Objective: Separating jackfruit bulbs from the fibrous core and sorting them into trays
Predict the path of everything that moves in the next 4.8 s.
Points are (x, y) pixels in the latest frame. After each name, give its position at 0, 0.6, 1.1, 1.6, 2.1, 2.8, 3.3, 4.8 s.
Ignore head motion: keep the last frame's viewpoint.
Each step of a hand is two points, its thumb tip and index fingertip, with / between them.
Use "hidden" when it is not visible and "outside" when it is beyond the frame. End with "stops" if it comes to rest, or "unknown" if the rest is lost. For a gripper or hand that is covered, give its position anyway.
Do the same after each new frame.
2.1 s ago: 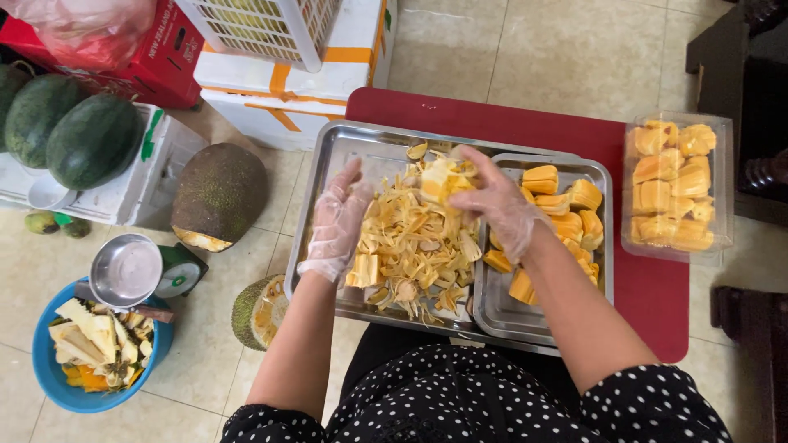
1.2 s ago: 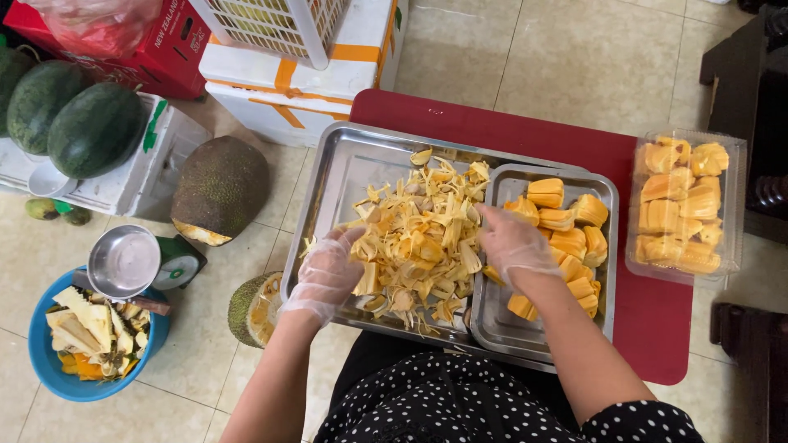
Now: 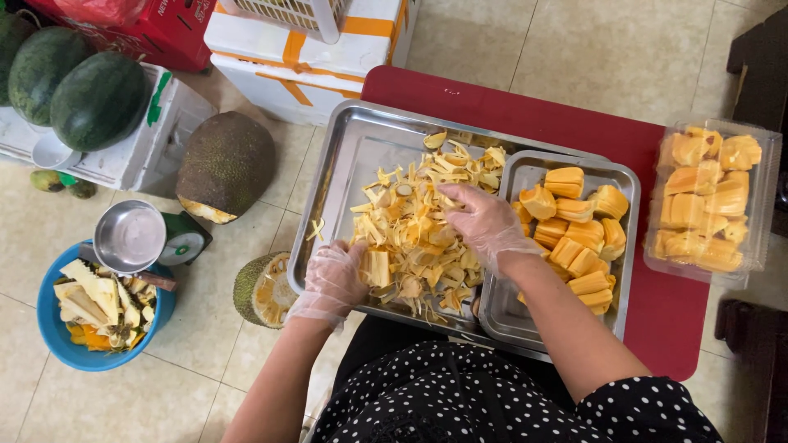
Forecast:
yellow jackfruit bulb with fibres: (377, 267) (398, 211) (451, 205) (443, 205) (446, 213) (394, 200) (393, 195) (430, 210)
small fibrous jackfruit piece: hidden hidden hidden hidden hidden (486, 165) (461, 197) hidden
left hand: (367, 282)/(365, 251) (406, 248)/(388, 205) (445, 239)/(399, 153) (450, 223)/(433, 186) (438, 225)/(438, 193) (380, 202)/(397, 178) (374, 193)/(396, 173) (417, 211)/(429, 182)
right hand: (448, 216)/(439, 190) (434, 214)/(427, 199) (459, 238)/(459, 181) (440, 230)/(447, 176) (449, 223)/(445, 189) (482, 186)/(502, 155) (448, 205)/(451, 183) (461, 210)/(452, 207)

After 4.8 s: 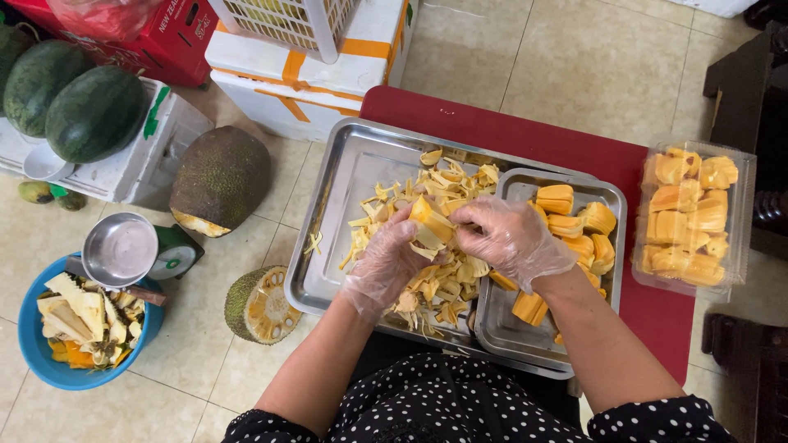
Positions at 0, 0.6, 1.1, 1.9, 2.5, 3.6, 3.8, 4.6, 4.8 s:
left hand: (417, 226)/(427, 197) (421, 223)/(431, 202) (418, 232)/(430, 200) (428, 231)/(435, 193) (449, 255)/(443, 215) (446, 239)/(435, 207) (447, 238)/(435, 208) (452, 230)/(443, 205) (454, 232)/(445, 208)
right hand: (459, 225)/(450, 222) (452, 226)/(452, 227) (459, 216)/(460, 219) (481, 209)/(478, 199) (461, 220)/(477, 224) (466, 226)/(455, 205) (469, 229)/(459, 212) (474, 217)/(465, 211) (475, 219)/(465, 218)

